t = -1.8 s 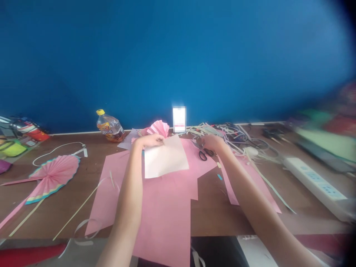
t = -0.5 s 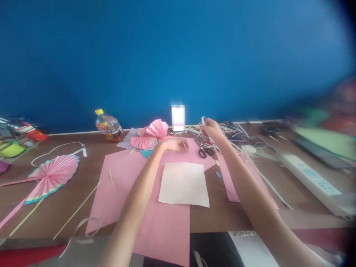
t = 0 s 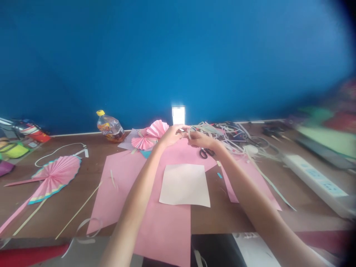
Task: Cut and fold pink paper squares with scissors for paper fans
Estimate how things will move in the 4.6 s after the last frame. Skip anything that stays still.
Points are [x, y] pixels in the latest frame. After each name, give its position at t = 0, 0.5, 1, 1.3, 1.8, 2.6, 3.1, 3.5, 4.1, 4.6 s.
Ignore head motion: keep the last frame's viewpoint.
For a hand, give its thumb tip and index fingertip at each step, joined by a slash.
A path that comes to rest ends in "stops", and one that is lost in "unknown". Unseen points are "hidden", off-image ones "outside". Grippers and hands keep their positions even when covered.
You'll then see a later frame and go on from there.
white double-sided tape strip: [189, 133] [187, 136] [187, 138] [187, 137] [189, 142] [189, 144] [190, 144] [182, 141] [179, 141] [178, 137]
left hand: [188, 134]/[191, 128] [187, 133]/[185, 136] [188, 137]/[184, 141] [186, 136]/[182, 142] [183, 132]/[180, 137] [183, 129]/[179, 135] [194, 128]/[197, 125] [185, 142]/[183, 141] [178, 143]/[177, 144] [168, 142]/[167, 144]
right hand: [190, 145]/[190, 142] [191, 147]/[192, 144] [192, 148]/[193, 146] [192, 148]/[193, 145] [193, 154]/[194, 151] [194, 157]/[195, 153] [194, 156]/[195, 152] [187, 151]/[191, 149] [182, 148]/[187, 148] [185, 139]/[188, 142]

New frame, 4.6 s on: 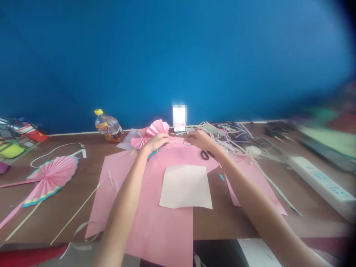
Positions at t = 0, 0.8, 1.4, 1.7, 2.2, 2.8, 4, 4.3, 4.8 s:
white double-sided tape strip: [179, 138] [168, 146] [169, 147] [171, 149] [182, 146] [184, 136] [176, 143] stops
left hand: [169, 142]/[167, 145] [158, 150]/[156, 150] [157, 154]/[154, 152] [158, 153]/[155, 150] [168, 159]/[172, 157] [172, 150]/[167, 150] [163, 147]/[159, 148] [164, 150]/[157, 149] unknown
right hand: [186, 139]/[189, 143] [181, 139]/[183, 140] [182, 140]/[183, 140] [184, 143]/[185, 142] [193, 136]/[193, 136] [195, 129]/[196, 131] [193, 139]/[191, 139] stops

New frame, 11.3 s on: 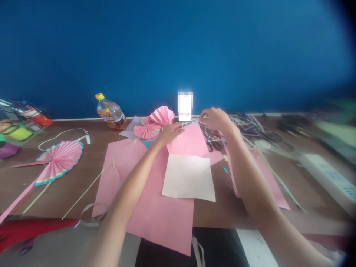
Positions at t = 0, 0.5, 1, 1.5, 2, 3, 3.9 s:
white double-sided tape strip: [191, 124] [192, 123] [190, 123] [189, 123] [189, 116] [190, 120] [197, 109]
left hand: [184, 130]/[184, 131] [184, 126]/[183, 130] [181, 128]/[180, 132] [188, 125]/[186, 129] [187, 120]/[188, 122] [188, 122]/[189, 126] unknown
right hand: [201, 119]/[201, 119] [202, 118]/[199, 119] [202, 119]/[199, 121] [195, 121]/[192, 124] [195, 119]/[188, 119] [196, 124]/[193, 125] [203, 110]/[202, 112]

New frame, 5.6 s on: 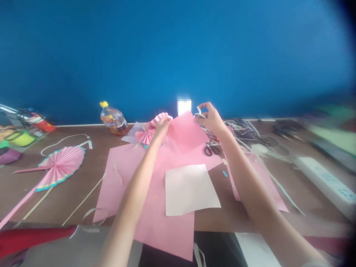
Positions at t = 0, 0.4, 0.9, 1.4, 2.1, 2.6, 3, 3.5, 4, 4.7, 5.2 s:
pink paper square: hidden [188, 141] [187, 135] [187, 137] [187, 138] [187, 139] [188, 139] [183, 142] [185, 147] [191, 148] [191, 149]
white double-sided tape strip: [199, 113] [193, 116] [192, 111] [187, 114] [187, 115] [186, 116] [189, 121] [193, 125] [188, 131] stops
right hand: [195, 121]/[198, 109] [194, 125]/[193, 114] [196, 113]/[190, 112] [191, 119]/[186, 118] [190, 119]/[185, 119] [191, 120]/[185, 119] [195, 118]/[192, 120] [198, 121]/[196, 123] [195, 131]/[192, 133] [200, 131]/[194, 134] [198, 131]/[195, 134]

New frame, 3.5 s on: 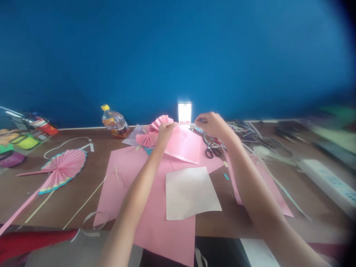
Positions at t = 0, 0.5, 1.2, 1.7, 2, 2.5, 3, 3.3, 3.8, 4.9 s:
pink paper square: [183, 145] [185, 149] [191, 150] stops
white double-sided tape strip: [194, 128] [189, 133] [190, 134] [189, 134] [189, 133] [189, 131] [192, 128] stops
left hand: [176, 125]/[170, 131] [172, 132]/[167, 137] [178, 138]/[180, 135] [178, 139]/[182, 136] [179, 140]/[182, 137] [179, 140]/[181, 138] [184, 143]/[188, 143] [183, 144]/[189, 144] [181, 139]/[184, 133] [182, 137]/[184, 134]
right hand: [198, 123]/[196, 125] [195, 133]/[193, 135] [201, 133]/[195, 136] [198, 133]/[195, 136] [199, 134]/[197, 138] [196, 128]/[195, 132] [198, 121]/[195, 125] [200, 119]/[197, 122] [200, 118]/[197, 121] [198, 118]/[193, 119]

